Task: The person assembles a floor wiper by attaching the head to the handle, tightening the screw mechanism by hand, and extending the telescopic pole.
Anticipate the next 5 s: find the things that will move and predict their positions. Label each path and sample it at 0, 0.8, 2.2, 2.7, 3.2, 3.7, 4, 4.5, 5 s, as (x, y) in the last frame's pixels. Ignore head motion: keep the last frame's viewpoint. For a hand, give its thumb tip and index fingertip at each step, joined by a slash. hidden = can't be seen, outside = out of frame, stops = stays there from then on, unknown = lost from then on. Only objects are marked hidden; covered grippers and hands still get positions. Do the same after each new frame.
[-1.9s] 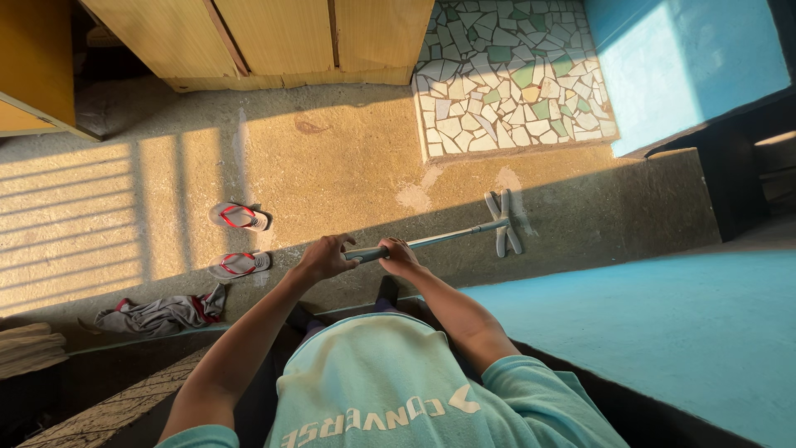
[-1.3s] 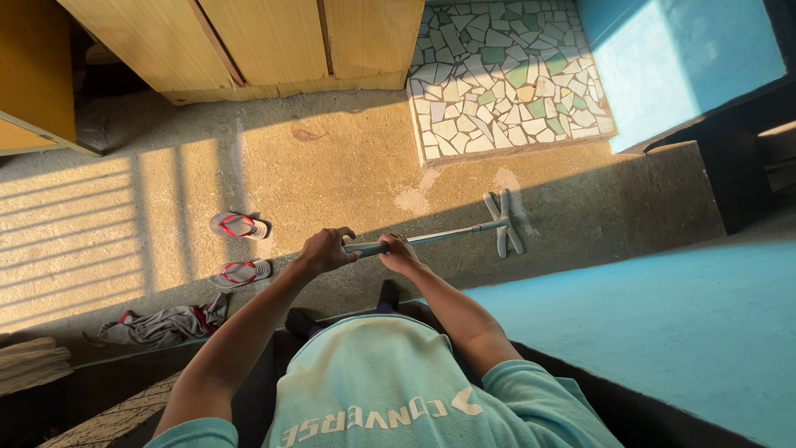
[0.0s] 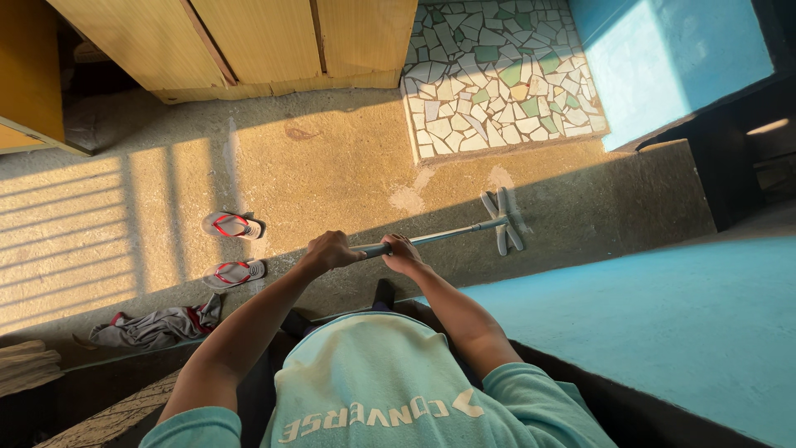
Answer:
floor wiper with X-shaped head: (435, 236) (404, 247) (457, 241) (457, 240) (451, 235) (419, 226) (393, 229) (377, 232) (377, 234)
left hand: (364, 259)/(342, 262) (319, 269)/(292, 277) (396, 267)/(383, 254) (389, 271)/(388, 252) (372, 258)/(370, 248) (324, 239)/(323, 231) (288, 244)/(286, 231) (265, 252)/(266, 246) (266, 252)/(265, 252)
right hand: (384, 253)/(383, 246) (348, 260)/(346, 258) (422, 256)/(420, 251) (422, 251)/(421, 247) (417, 239)/(416, 239) (380, 230)/(383, 227) (354, 236)/(357, 231) (341, 244)/(339, 238) (343, 246)/(343, 241)

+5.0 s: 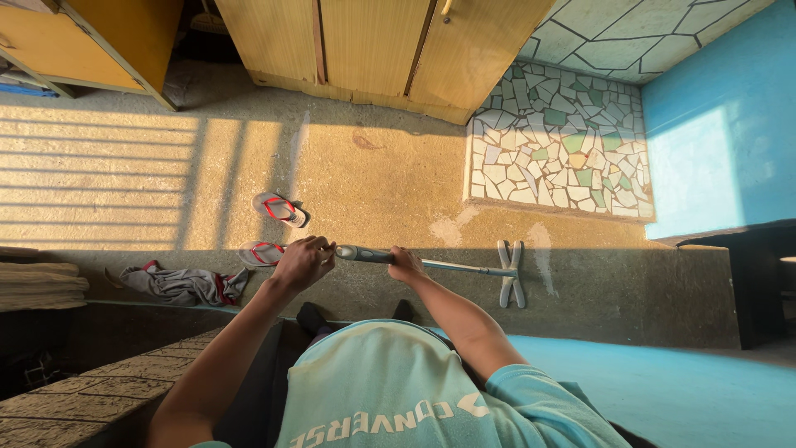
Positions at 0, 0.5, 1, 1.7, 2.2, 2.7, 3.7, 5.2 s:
floor wiper with X-shaped head: (433, 263) (448, 266) (486, 271) (504, 274) (437, 272) (401, 266) (485, 279) (421, 269)
left hand: (334, 252)/(332, 251) (355, 255)/(350, 258) (403, 256)/(399, 251) (445, 271)/(438, 266) (361, 271)/(362, 265) (325, 253)/(303, 254) (428, 288)/(406, 287) (347, 261)/(338, 251)
right hand: (392, 263)/(392, 259) (409, 267)/(407, 260) (445, 264)/(445, 258) (463, 270)/(463, 265) (398, 274)/(396, 271) (352, 271)/(352, 271) (443, 282)/(445, 279) (386, 272)/(394, 251)

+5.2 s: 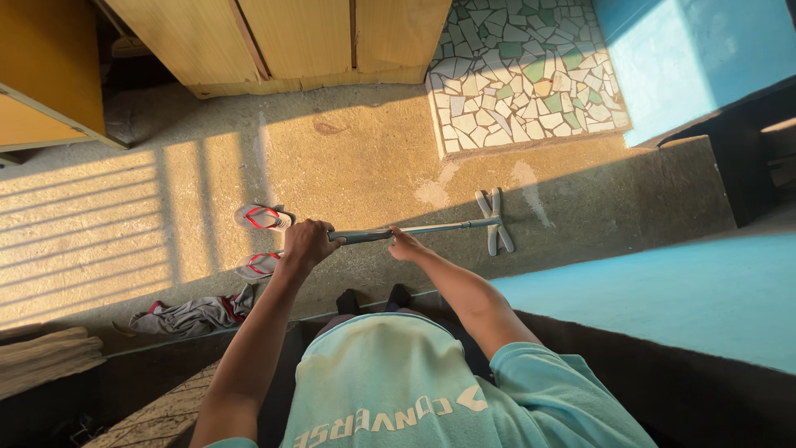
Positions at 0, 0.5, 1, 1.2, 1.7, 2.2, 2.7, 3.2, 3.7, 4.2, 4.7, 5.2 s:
floor wiper with X-shaped head: (417, 230) (413, 225) (434, 219) (453, 212) (526, 207) (500, 213) (431, 224) (418, 229) (476, 223) (507, 224) (474, 220) (434, 223)
left hand: (343, 243)/(332, 235) (353, 239)/(331, 237) (369, 232)/(345, 229) (393, 227)/(373, 222) (486, 231)/(484, 202) (444, 238)/(443, 215) (369, 246)/(355, 231) (360, 254)/(352, 247) (427, 235)/(425, 230) (463, 238)/(441, 228) (425, 241)/(400, 233) (381, 242)/(366, 235)
right hand: (385, 243)/(387, 221) (417, 224)/(412, 232) (424, 218)/(416, 220) (447, 214)/(437, 217) (518, 210)/(509, 212) (486, 212)/(480, 212) (412, 224)/(408, 225) (418, 228)/(404, 230) (474, 222)/(471, 221) (495, 227)/(496, 226) (462, 223)/(461, 221) (433, 224)/(429, 223)

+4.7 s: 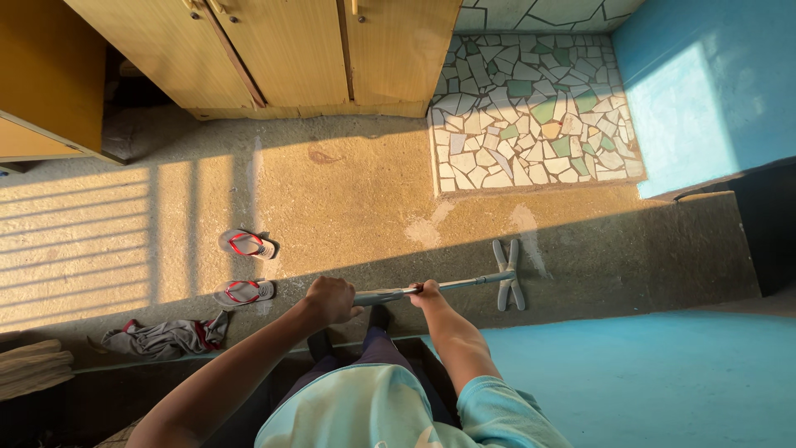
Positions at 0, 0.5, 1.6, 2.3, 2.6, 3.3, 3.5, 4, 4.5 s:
floor wiper with X-shaped head: (429, 287) (383, 290) (392, 308) (438, 294) (438, 294) (353, 302) (347, 303) (371, 296) (431, 291)
left hand: (361, 314)/(339, 302) (305, 318)/(294, 306) (327, 338)/(319, 329) (362, 342)/(358, 323) (371, 327)/(370, 308) (259, 306)/(267, 300) (246, 305)/(249, 291) (292, 303)/(297, 289) (370, 297)/(376, 286)
right hand: (425, 284)/(423, 283) (394, 283)/(389, 282) (356, 329)/(374, 305) (380, 318)/(385, 316) (391, 312)/(395, 307) (305, 307)/(313, 308) (296, 309)/(305, 311) (330, 300)/(333, 296) (393, 291)/(395, 288)

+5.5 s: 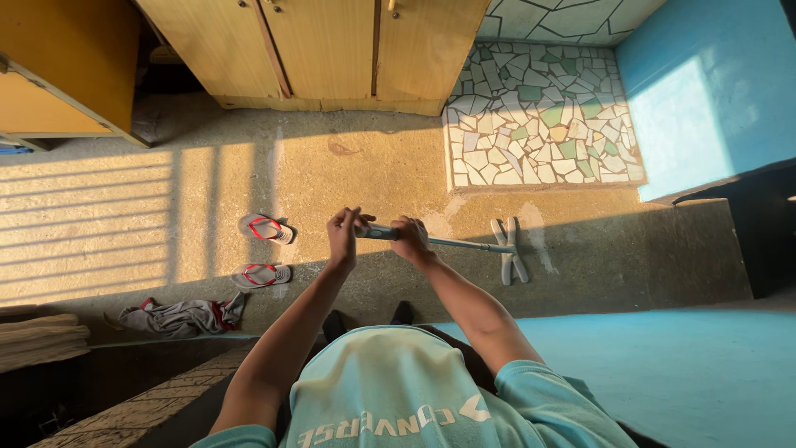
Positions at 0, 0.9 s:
floor wiper with X-shaped head: (440, 241) (387, 246)
left hand: (361, 210)/(363, 225) (273, 215)/(280, 244)
right hand: (393, 234)/(394, 234) (335, 248)/(340, 250)

